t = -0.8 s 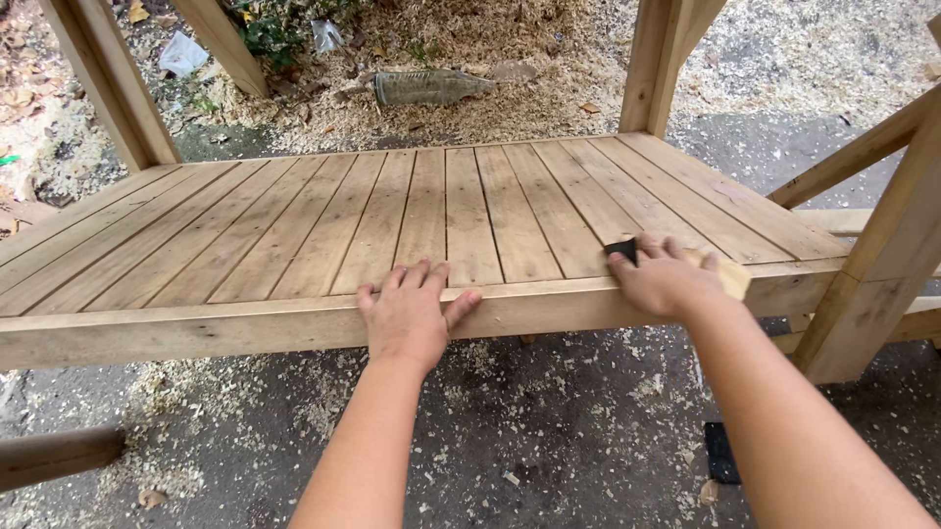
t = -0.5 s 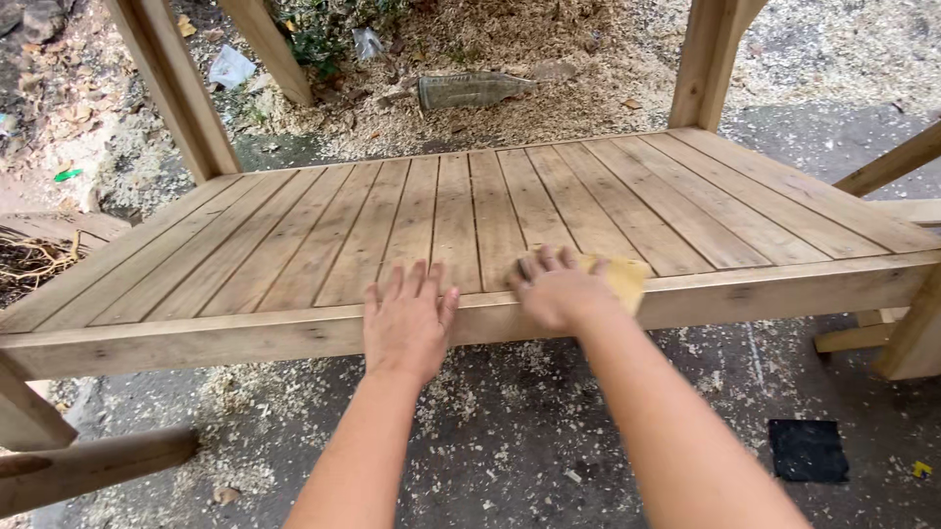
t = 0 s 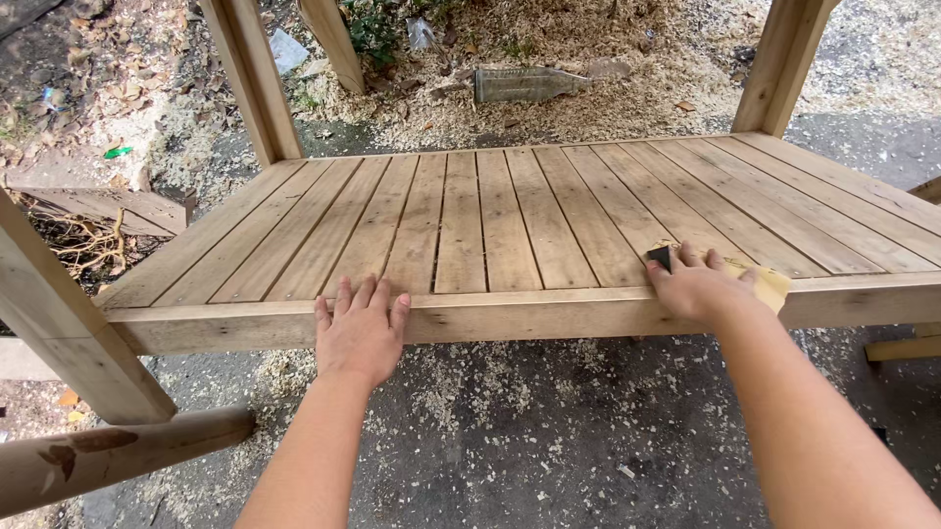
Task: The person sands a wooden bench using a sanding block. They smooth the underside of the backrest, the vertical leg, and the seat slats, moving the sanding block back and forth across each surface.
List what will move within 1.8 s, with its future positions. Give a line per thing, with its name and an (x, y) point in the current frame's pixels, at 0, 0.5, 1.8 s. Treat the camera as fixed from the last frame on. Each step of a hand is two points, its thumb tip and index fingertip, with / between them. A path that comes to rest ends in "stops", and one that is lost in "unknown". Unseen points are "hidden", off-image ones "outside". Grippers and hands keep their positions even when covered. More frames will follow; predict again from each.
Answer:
yellow and black sandpaper pad: (723, 273) (602, 274) (567, 242)
left hand: (403, 298)/(381, 276) (404, 301)/(402, 280) (401, 282)/(369, 222)
right hand: (643, 266)/(654, 245) (543, 281)/(561, 277) (520, 275)/(532, 217)

